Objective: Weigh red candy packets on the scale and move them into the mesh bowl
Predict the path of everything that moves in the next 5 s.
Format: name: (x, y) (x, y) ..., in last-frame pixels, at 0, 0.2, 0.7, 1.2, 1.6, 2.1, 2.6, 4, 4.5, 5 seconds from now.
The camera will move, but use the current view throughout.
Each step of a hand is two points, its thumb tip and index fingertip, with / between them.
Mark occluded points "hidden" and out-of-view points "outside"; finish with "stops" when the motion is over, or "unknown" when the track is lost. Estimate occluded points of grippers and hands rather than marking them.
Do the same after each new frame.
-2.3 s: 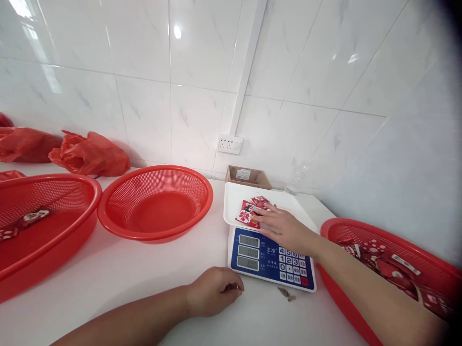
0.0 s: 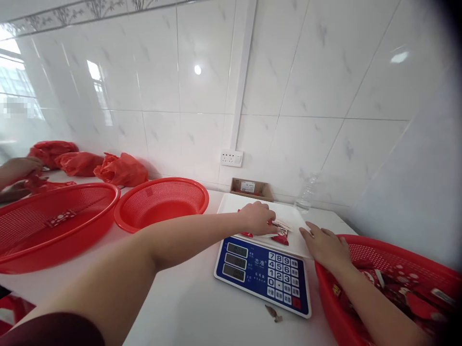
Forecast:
red candy packet with cartoon print: (246, 234) (246, 234) (246, 234) (246, 234) (246, 234) (246, 234) (258, 227) (245, 225) stops
dark red patterned candy packet: hidden hidden hidden hidden (284, 211) (304, 223) (304, 225) stops
round red mesh bowl: (162, 204) (162, 204) (162, 204) (162, 204) (162, 204) (162, 204) (162, 204) (167, 207) (170, 212) (173, 212)
left hand: (281, 231)/(273, 222) (288, 244)/(276, 228) (269, 231)/(274, 227) (260, 202)/(262, 199) (283, 207)/(285, 203) (253, 226)/(264, 203) (266, 235)/(255, 216) (209, 200)/(203, 192) (199, 223)/(203, 217) (205, 231)/(209, 216)
right hand: (303, 227)/(305, 224) (303, 227)/(306, 223) (303, 228)/(305, 223) (302, 235)/(285, 227) (279, 235)/(284, 206) (298, 222)/(302, 208) (297, 222)/(302, 210) (296, 225)/(302, 213) stops

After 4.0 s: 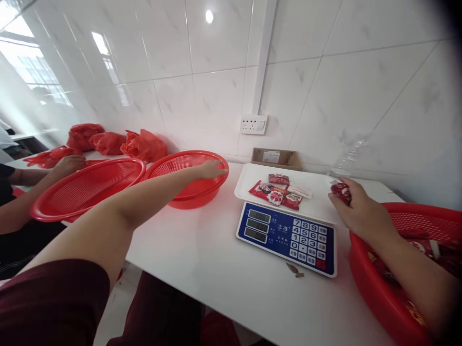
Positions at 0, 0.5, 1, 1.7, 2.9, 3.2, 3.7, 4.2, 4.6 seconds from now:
red candy packet with cartoon print: (268, 193) (268, 193) (268, 193) (274, 195) hidden hidden (211, 190) stops
small red candy packet: (279, 180) (279, 180) (279, 180) (279, 180) (279, 180) (286, 184) (242, 163) (224, 175) (210, 184)
white and red CANDY packet: (299, 191) (299, 191) (299, 191) (299, 191) (299, 191) (299, 191) (299, 191) (299, 191) (302, 182)
left hand: (229, 169)/(221, 162) (219, 191)/(224, 186) (227, 197)/(229, 184) (279, 205)/(280, 184) (263, 178)/(263, 170) (284, 187)/(293, 174) (246, 168)/(244, 162) (277, 184)/(285, 178) (295, 188)/(301, 186)

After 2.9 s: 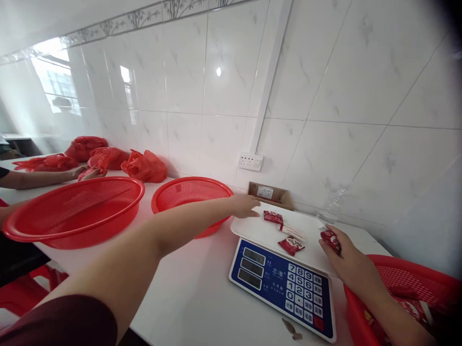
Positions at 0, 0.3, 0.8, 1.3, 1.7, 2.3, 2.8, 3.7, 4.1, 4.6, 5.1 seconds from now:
small red candy packet: (273, 218) (281, 224) (240, 197) (221, 206) (206, 214) stops
dark red patterned candy packet: (331, 241) (331, 241) (332, 240) (332, 239) (332, 239) (333, 240) (333, 240) (319, 233) (268, 224) (260, 220) (257, 226)
white and red CANDY packet: (292, 232) (292, 232) (292, 232) (292, 232) (295, 226) (283, 222) (275, 229) (264, 209) (252, 199) (249, 195) (245, 200)
left hand: (260, 215)/(260, 207) (279, 227)/(287, 214) (243, 203)/(242, 196) (272, 223)/(281, 218) (290, 230)/(295, 229) (286, 224)/(278, 221) (280, 244)/(269, 209) (268, 223)/(262, 196) (254, 211)/(250, 186) (248, 199)/(243, 184) (242, 195)/(241, 204)

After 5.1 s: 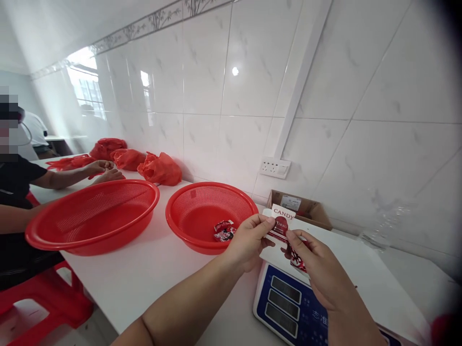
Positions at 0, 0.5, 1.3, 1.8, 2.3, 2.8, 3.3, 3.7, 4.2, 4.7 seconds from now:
dark red patterned candy packet: (297, 259) (299, 260) (301, 260) (300, 261) (301, 262) (303, 264) (304, 263) (306, 263) stops
white and red CANDY packet: (281, 222) (282, 226) (284, 226) (283, 226) (283, 226) (283, 226) (285, 227) (279, 231) (289, 236) (300, 236)
left hand: (278, 218)/(273, 226) (279, 221)/(274, 229) (278, 222)/(276, 237) (279, 222)/(275, 237) (279, 222)/(276, 237) (279, 221)/(277, 237) (280, 222)/(278, 235) (286, 227)/(281, 236) (281, 222)/(288, 236) (300, 244)/(291, 249)
right hand: (286, 228)/(285, 244) (285, 232)/(284, 243) (287, 232)/(286, 243) (286, 231)/(285, 243) (286, 232)/(285, 243) (285, 233)/(285, 244) (287, 235)/(286, 243) (284, 238)/(282, 245) (292, 232)/(293, 240) (297, 232)/(293, 235)

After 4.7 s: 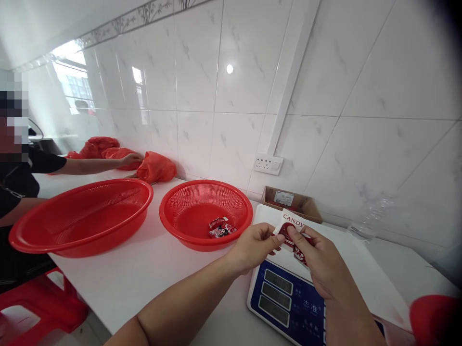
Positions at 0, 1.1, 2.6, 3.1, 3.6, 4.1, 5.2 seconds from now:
dark red patterned candy packet: (300, 255) (298, 256) (291, 243) (289, 245) (289, 246) (287, 245) (297, 254)
white and red CANDY packet: (290, 229) (285, 228) (270, 230) (270, 232) (271, 233) (268, 231) (289, 229)
left hand: (290, 237)/(283, 242) (291, 238)/(286, 244) (273, 217)/(270, 230) (271, 217)/(268, 231) (271, 218)/(268, 232) (267, 213)/(268, 226) (286, 232)/(274, 241)
right hand: (288, 225)/(285, 229) (285, 225)/(282, 240) (270, 232)/(276, 246) (266, 234)/(273, 249) (266, 234)/(272, 249) (267, 235)/(274, 250) (289, 223)/(286, 239)

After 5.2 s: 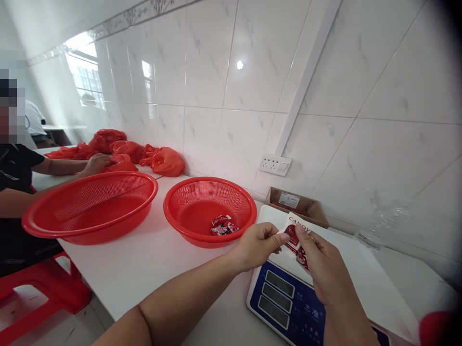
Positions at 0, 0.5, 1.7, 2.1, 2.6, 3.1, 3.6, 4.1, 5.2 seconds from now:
white and red CANDY packet: (295, 232) (296, 233) (286, 230) (281, 230) stops
left hand: (292, 235)/(279, 243) (292, 236)/(284, 241) (280, 219)/(274, 230) (270, 211)/(265, 226) (271, 213)/(265, 228) (270, 213)/(263, 228) (270, 214)/(264, 228) (274, 216)/(268, 221) (293, 233)/(289, 235)
right hand: (295, 226)/(291, 242) (296, 226)/(295, 246) (296, 229)/(297, 243) (286, 234)/(290, 247) (285, 235)/(287, 247) (286, 233)/(287, 246) (286, 234)/(288, 247) (289, 232)/(289, 243) (292, 228)/(289, 235)

